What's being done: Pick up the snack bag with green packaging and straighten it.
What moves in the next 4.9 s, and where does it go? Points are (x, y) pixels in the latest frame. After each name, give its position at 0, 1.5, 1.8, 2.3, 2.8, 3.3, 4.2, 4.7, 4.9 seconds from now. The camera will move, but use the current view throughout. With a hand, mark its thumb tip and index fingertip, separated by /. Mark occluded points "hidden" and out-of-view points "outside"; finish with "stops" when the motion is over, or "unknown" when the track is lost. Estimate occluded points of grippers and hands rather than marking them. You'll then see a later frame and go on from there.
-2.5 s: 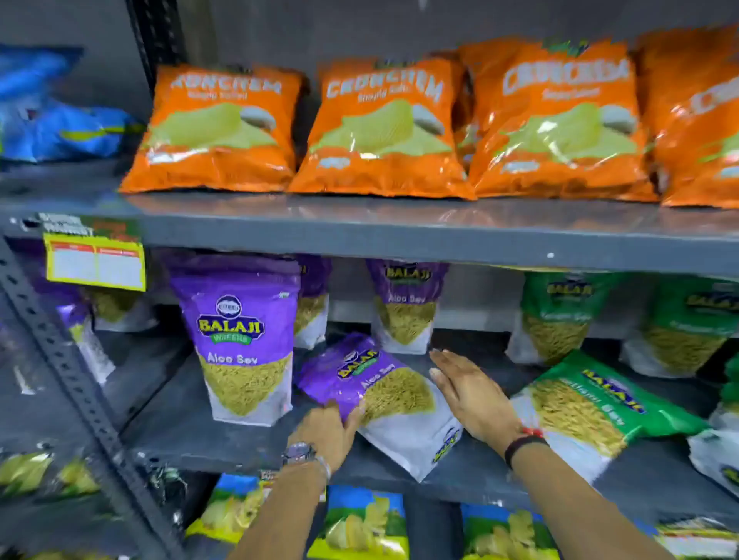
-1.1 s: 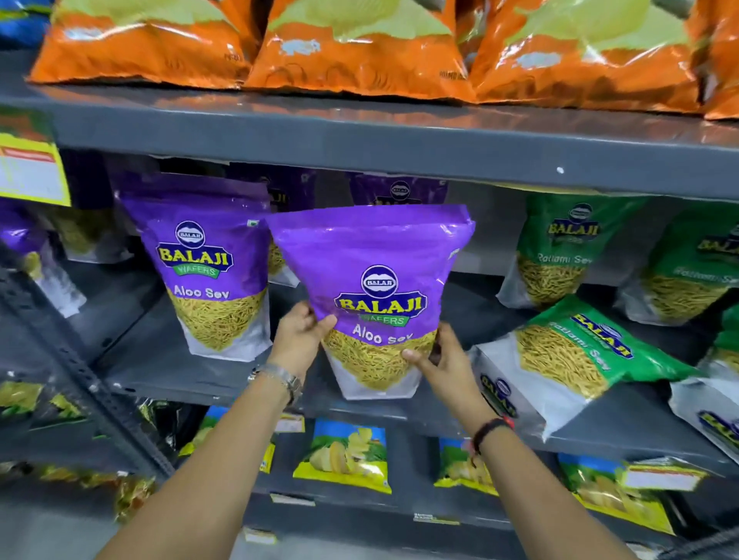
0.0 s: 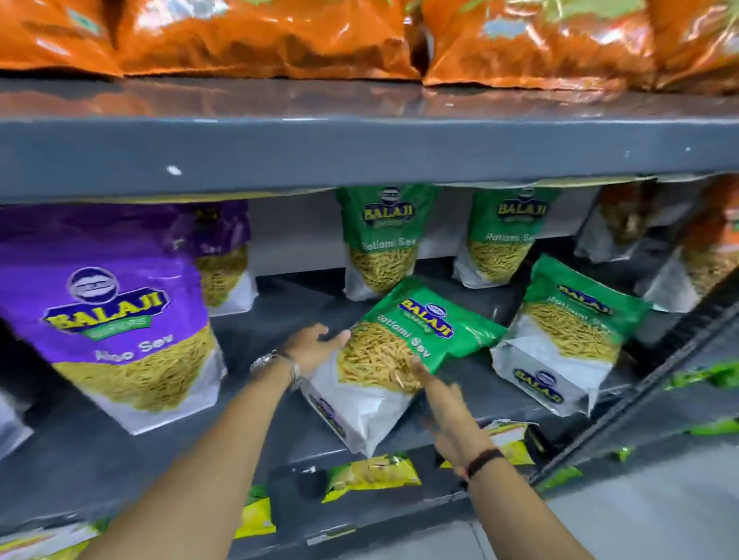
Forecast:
green Balaji Ratlami Sev bag: (390, 358) (388, 289) (382, 289) stops
green Balaji Ratlami Sev bag: (566, 335) (566, 335) (548, 338) (543, 342) (547, 357) (538, 289) (556, 292) (565, 287) (570, 285)
left hand: (348, 332)/(335, 343) (364, 360)/(340, 313) (422, 406)/(409, 404) (548, 341)/(536, 352) (591, 464)/(561, 404) (543, 356)/(516, 315) (531, 376)/(502, 354) (531, 371)/(500, 343) (529, 369)/(499, 342)
right hand: (406, 358)/(436, 375) (413, 330)/(414, 295) (544, 311)/(563, 293) (592, 350)/(587, 359) (651, 432)/(642, 383) (585, 334)/(591, 300) (576, 369)/(578, 335) stops

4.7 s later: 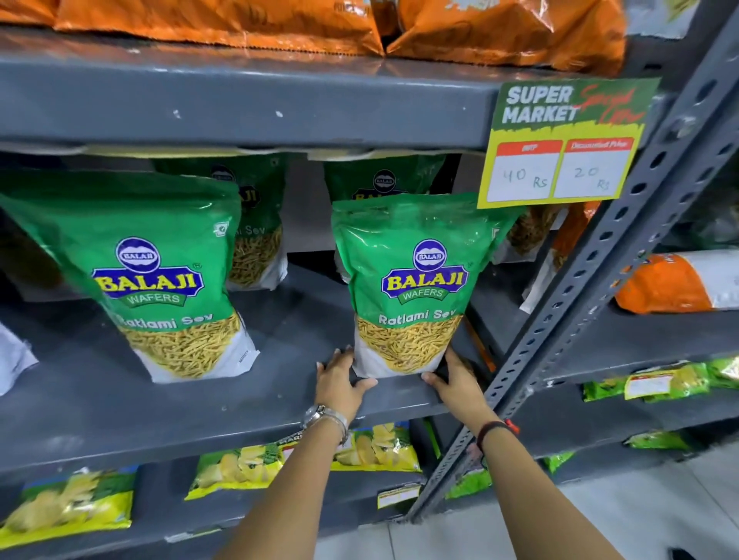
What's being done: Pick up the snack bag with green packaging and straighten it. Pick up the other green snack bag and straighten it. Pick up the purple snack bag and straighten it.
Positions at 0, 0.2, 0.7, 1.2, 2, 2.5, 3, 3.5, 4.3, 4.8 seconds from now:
green Balaji Ratlami Sev bag: (150, 279) (150, 279) (150, 279) (175, 279) (203, 294) (216, 293) (204, 292) stops
left hand: (372, 376)/(350, 343) (372, 374)/(351, 342) (284, 385)/(267, 365) (183, 389)/(158, 354) (192, 398)/(169, 374) (195, 398)/(173, 374) (25, 426)/outside outside outside outside
right hand: (423, 372)/(435, 337) (423, 371)/(436, 337) (408, 392)/(415, 383) (218, 380)/(253, 337) (245, 387)/(266, 350) (245, 389)/(267, 346) (129, 397)/(137, 363) outside/(32, 338) outside/(3, 365) outside/(27, 368)

